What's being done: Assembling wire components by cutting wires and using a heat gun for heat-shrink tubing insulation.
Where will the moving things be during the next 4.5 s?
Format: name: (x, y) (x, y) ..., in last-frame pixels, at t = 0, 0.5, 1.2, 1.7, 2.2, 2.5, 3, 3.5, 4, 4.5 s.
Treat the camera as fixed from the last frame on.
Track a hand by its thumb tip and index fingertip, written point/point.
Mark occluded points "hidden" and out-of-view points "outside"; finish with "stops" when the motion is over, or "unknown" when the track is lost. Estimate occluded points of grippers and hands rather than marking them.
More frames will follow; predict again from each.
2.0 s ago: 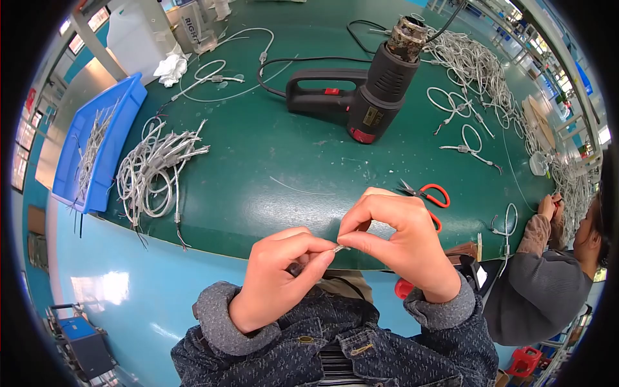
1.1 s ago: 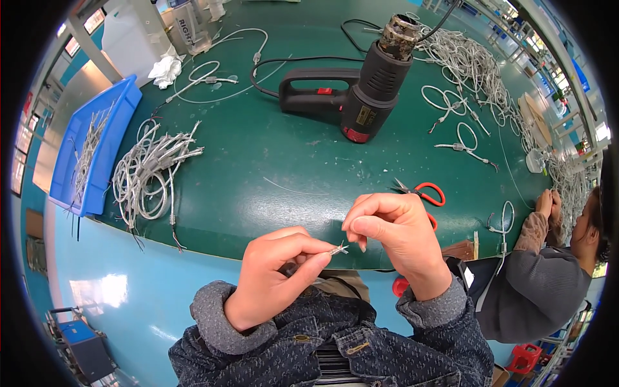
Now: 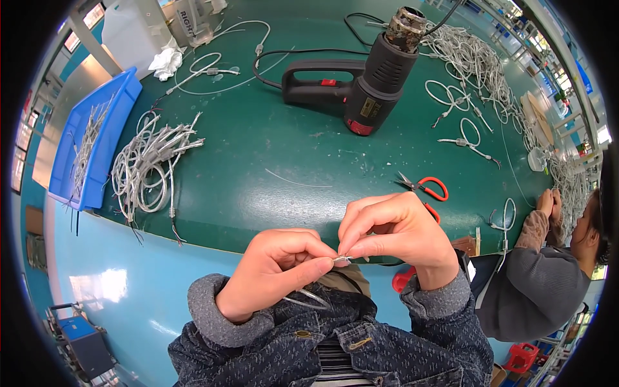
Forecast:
grey cable with stripped wire ends: (339, 259) (337, 255) (338, 253) (336, 254) (335, 255) (335, 255) (333, 249) (329, 247) (321, 232) (316, 275)
left hand: (326, 266)/(338, 263) (322, 262)/(333, 257) (319, 261)/(332, 257) (318, 263)/(329, 259) (318, 263)/(329, 260) (317, 262)/(328, 258) (319, 257)/(325, 249) (316, 252)/(321, 246) (313, 240)/(312, 226) (300, 247)/(300, 220)
right hand: (349, 256)/(345, 250) (352, 240)/(351, 235) (344, 227)/(343, 236) (343, 233)/(343, 240) (341, 235)/(341, 240) (342, 239)/(342, 242) (349, 235)/(344, 231) (346, 239)/(338, 231) (316, 251)/(307, 232) (318, 254)/(308, 253)

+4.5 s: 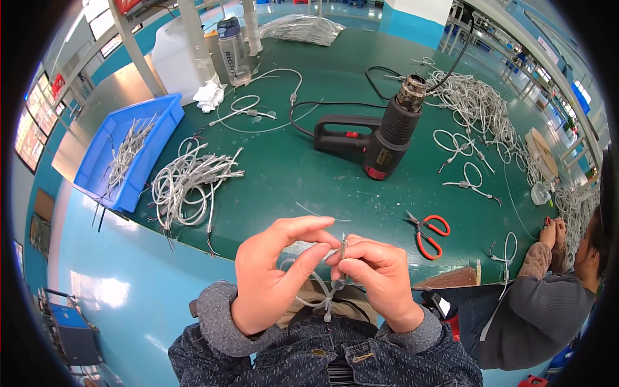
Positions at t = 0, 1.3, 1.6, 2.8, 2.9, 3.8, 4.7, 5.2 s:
grey cable with stripped wire ends: (335, 281) (344, 283) (344, 283) (326, 245) (327, 249) (344, 195) (330, 138) (356, 125)
left hand: (326, 254)/(328, 233) (344, 255)/(344, 238) (341, 250)/(345, 236) (335, 209)/(331, 203) (339, 213)/(335, 206) (342, 203)/(343, 201) (363, 107)/(366, 102) (383, 81)/(383, 78)
right hand: (338, 264)/(330, 263) (347, 257)/(341, 258) (343, 255)/(338, 253) (364, 232)/(369, 208) (355, 227)/(366, 204) (360, 234)/(375, 216) (380, 259)/(390, 238) (379, 258)/(388, 238)

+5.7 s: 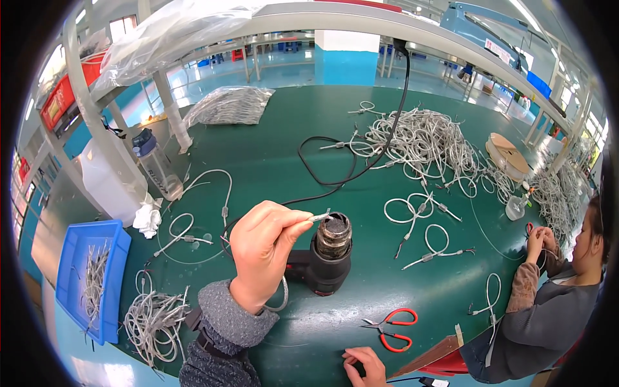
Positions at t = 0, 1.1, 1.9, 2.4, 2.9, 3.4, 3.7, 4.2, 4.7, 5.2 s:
grey cable with stripped wire ends: (285, 283) (278, 286) (313, 300) (315, 317) (322, 315) (325, 313) (324, 313) (322, 311) (329, 324) (330, 327)
red-handled scissors: (390, 328) (390, 328) (387, 336) (356, 349) (356, 347) (357, 346) (356, 345) (365, 343) (380, 343) (382, 347)
left hand: (308, 223)/(305, 215) (304, 227)/(300, 218) (306, 312)/(304, 296) (308, 329)/(307, 314) (312, 327)/(312, 314) (316, 327)/(315, 312) (315, 326)/(313, 310) (314, 322)/(311, 309) (316, 328)/(325, 322) (317, 332)/(329, 326)
right hand: (346, 363)/(348, 350) (377, 348)/(374, 339) (369, 336)/(371, 306) (332, 355)/(331, 317) (330, 352)/(333, 313) (330, 350)/(336, 310) (333, 347)/(336, 310) (343, 348)/(348, 310) (362, 357)/(356, 327) (363, 362)/(358, 331)

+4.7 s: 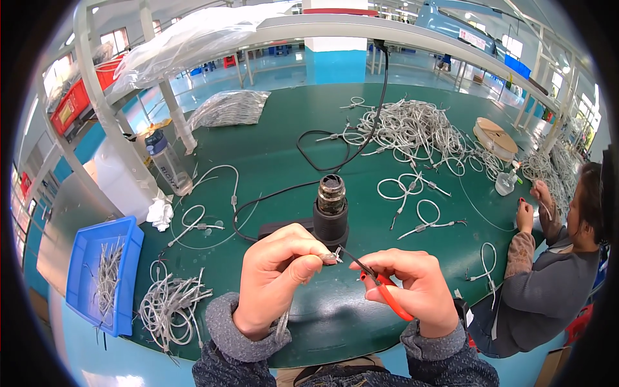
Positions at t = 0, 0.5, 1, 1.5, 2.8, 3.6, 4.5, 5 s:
grey cable with stripped wire ends: (332, 256) (332, 258) (333, 258) (331, 256) (335, 251) (279, 295) (271, 239) (273, 238)
red-handled scissors: (378, 282) (380, 283) (382, 285) (378, 285) (406, 259) (400, 259) (375, 314) (375, 315)
left hand: (321, 260)/(328, 256) (322, 262)/(331, 259) (325, 261)/(325, 261) (323, 257)/(325, 260) (328, 262)/(325, 249) (305, 235)/(308, 228) (306, 180)/(299, 205) (309, 178)/(300, 208)
right hand: (364, 297)/(355, 264) (365, 299)/(357, 266) (368, 302)/(358, 267) (366, 301)/(355, 265) (380, 268)/(396, 237) (374, 264)/(392, 238) (372, 312)/(375, 299) (373, 314)/(374, 299)

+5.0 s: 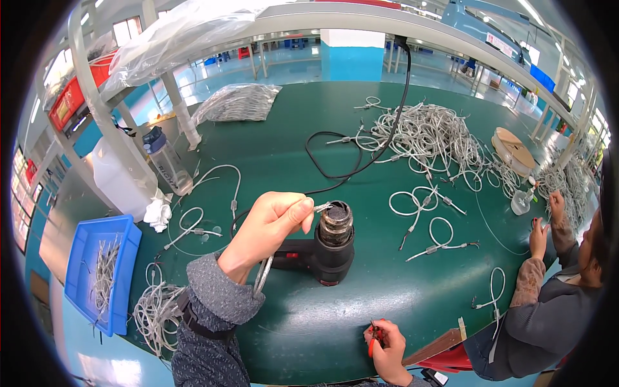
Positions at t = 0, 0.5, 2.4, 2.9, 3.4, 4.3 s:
grey cable with stripped wire ends: (267, 265) (276, 271) (279, 280) (270, 294) (281, 297) outside
red-handled scissors: (373, 338) (373, 338) hidden (371, 336) (374, 335) (327, 386)
left hand: (312, 200)/(300, 231) (315, 208)/(305, 223) (314, 220)/(305, 219) (306, 225)/(297, 226) (292, 242)/(288, 244) (282, 384)/(290, 378)

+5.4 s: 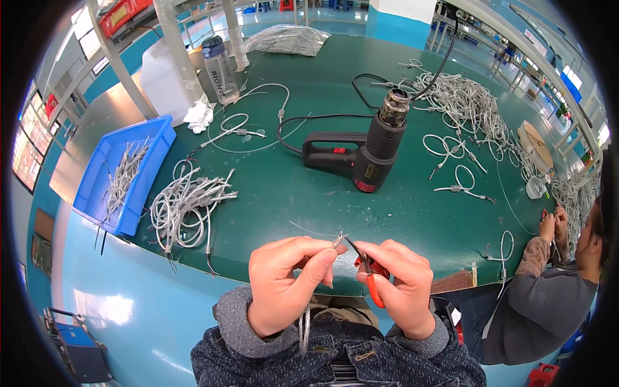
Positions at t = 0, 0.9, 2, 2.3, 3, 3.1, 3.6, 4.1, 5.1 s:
grey cable with stripped wire ends: (308, 312) (301, 315) (345, 154) (353, 151) (352, 149) (352, 148) (347, 150) (316, 213) (201, 193)
red-handled scissors: (368, 270) (371, 271) (374, 272) (377, 268) (378, 267) (378, 267) (378, 269) (389, 249) (382, 246)
left hand: (331, 253)/(338, 248) (323, 252)/(335, 252) (363, 91)/(361, 95) (371, 99)/(366, 100) (371, 93)/(364, 101) (371, 94)/(364, 100) (367, 95)/(361, 98) (337, 140)/(336, 141) (199, 179)/(199, 170)
right hand: (362, 276)/(357, 243) (364, 279)/(360, 249) (368, 274)/(368, 255) (373, 270)/(375, 254) (372, 270)/(375, 253) (373, 270)/(375, 253) (372, 269)/(374, 254) (386, 259)/(385, 241) (389, 253)/(391, 236)

